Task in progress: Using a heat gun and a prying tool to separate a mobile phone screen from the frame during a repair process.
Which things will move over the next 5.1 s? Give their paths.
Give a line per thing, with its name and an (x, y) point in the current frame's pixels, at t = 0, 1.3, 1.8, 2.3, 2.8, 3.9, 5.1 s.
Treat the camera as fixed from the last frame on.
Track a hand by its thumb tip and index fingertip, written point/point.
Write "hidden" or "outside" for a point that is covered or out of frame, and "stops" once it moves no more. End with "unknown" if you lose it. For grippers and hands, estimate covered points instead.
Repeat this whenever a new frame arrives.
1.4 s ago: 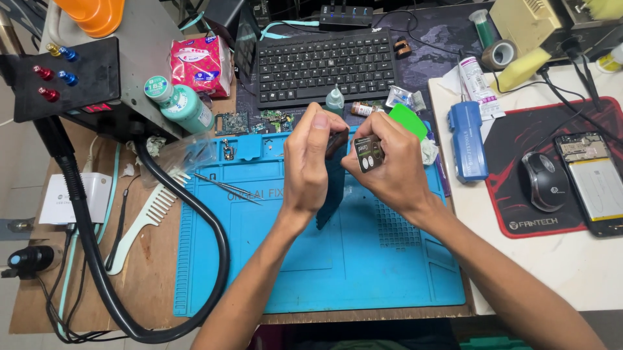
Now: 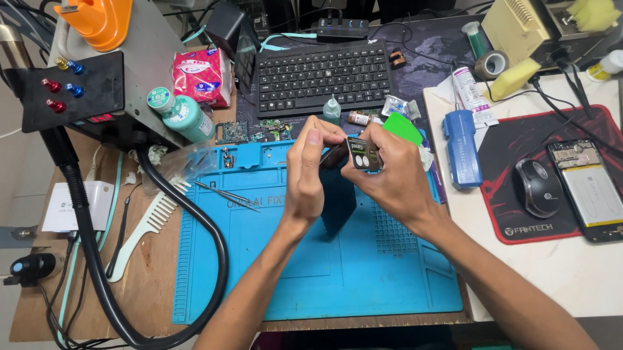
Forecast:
black smartphone with cracked screen: (337, 190) (328, 194) (328, 202) (332, 205) (314, 176) (324, 178) (315, 184)
thin metal prying blade with black label: (364, 155) (401, 122) (425, 116) (418, 131) (388, 154) (388, 166) (383, 165)
left hand: (311, 132)/(342, 146) (269, 115)/(314, 139) (263, 117)/(316, 143) (271, 113)/(316, 144) (276, 120)/(312, 135) (306, 137)/(326, 145) (278, 119)/(318, 144)
right hand: (347, 157)/(360, 154) (361, 143)/(359, 153) (395, 118)/(376, 147) (402, 121)/(376, 128) (345, 145)/(348, 138) (345, 145)/(345, 144) (339, 166)/(337, 165)

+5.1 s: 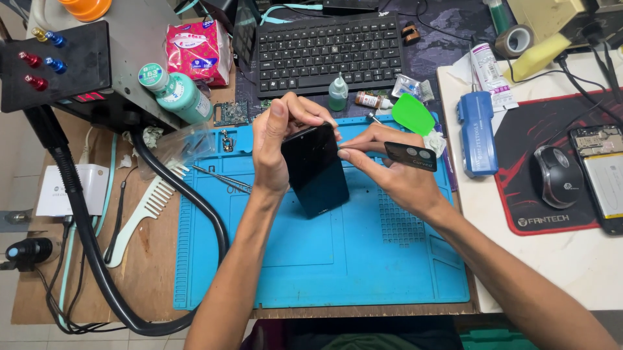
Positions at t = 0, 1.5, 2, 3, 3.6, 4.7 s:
black smartphone with cracked screen: (315, 171) (329, 185) (326, 181) (323, 191) (325, 198) (322, 196)
thin metal prying blade with black label: (389, 151) (393, 148) (383, 134) (364, 138) (369, 146) (358, 153)
left hand: (276, 99)/(320, 128) (284, 94)/(331, 134) (276, 93)/(319, 125) (318, 106)/(318, 136) (346, 125)/(335, 142) (139, 128)/(143, 140)
right hand: (341, 152)/(340, 150) (355, 149)/(355, 147) (348, 144)/(350, 137) (373, 117)/(373, 116) (370, 123)/(368, 112) (176, 142)/(172, 143)

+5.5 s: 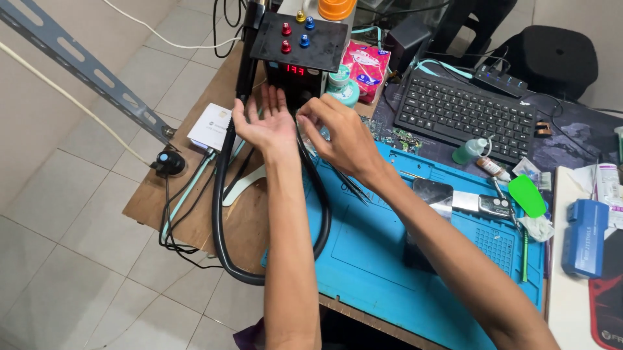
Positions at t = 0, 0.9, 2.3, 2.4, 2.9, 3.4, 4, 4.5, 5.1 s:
black heat gun handpiece with hose: (249, 53) (240, 34) (501, 121) (488, 117) (499, 131) (479, 151) (477, 151) (475, 153) (481, 161)
left hand: (233, 98)/(251, 95) (213, 83)/(235, 67) (481, 87)/(491, 79) (477, 82)/(485, 79) (498, 90)/(509, 110) (521, 114)/(494, 155) (521, 119)/(495, 159) (527, 124)/(494, 162) (534, 128)/(502, 169)
right hand: (303, 119)/(301, 119) (363, 196)/(367, 196) (509, 210)/(509, 205) (508, 212)/(507, 205) (510, 213)/(508, 207) (513, 210)/(509, 208) (505, 208)/(502, 207) stops

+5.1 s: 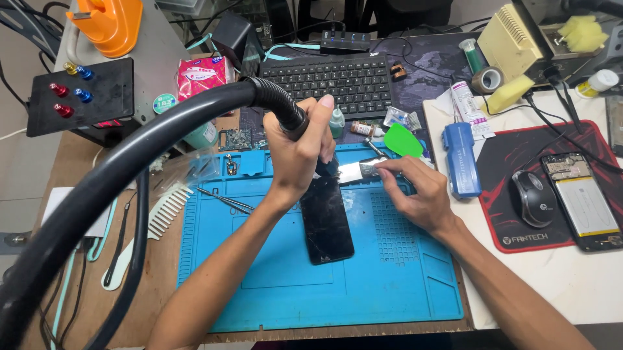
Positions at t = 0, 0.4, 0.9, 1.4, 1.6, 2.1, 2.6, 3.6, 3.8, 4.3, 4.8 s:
black heat gun handpiece with hose: (310, 146) (310, 145) (304, 143) (297, 140) (297, 143) (308, 148) (309, 148) (294, 140) (294, 140) (301, 141) (294, 140)
left hand: (331, 99)/(326, 149) (332, 101)/(323, 145) (329, 101)/(320, 148) (322, 97)/(312, 147) (322, 97)/(312, 146) (334, 107)/(320, 153) (335, 108)/(322, 155) (322, 98)/(308, 145) (323, 99)/(308, 145) (324, 101)/(315, 145) (321, 98)/(308, 143)
right hand: (379, 168)/(375, 169) (379, 168)/(375, 168) (389, 143)/(389, 136) (354, 129)/(373, 115) (360, 142)/(374, 115) (368, 160)/(373, 143) (375, 160)/(375, 149) stops

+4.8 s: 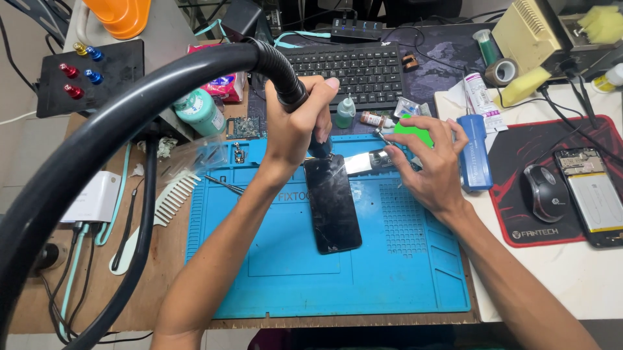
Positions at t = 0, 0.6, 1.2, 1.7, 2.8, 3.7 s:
black heat gun handpiece with hose: (308, 124) (316, 127) (322, 134) (316, 128) (315, 129) (310, 125)
left hand: (337, 82)/(322, 128) (346, 87)/(332, 134) (354, 92)/(336, 139) (348, 88)/(329, 135) (349, 89)/(331, 136) (338, 84)/(321, 129)

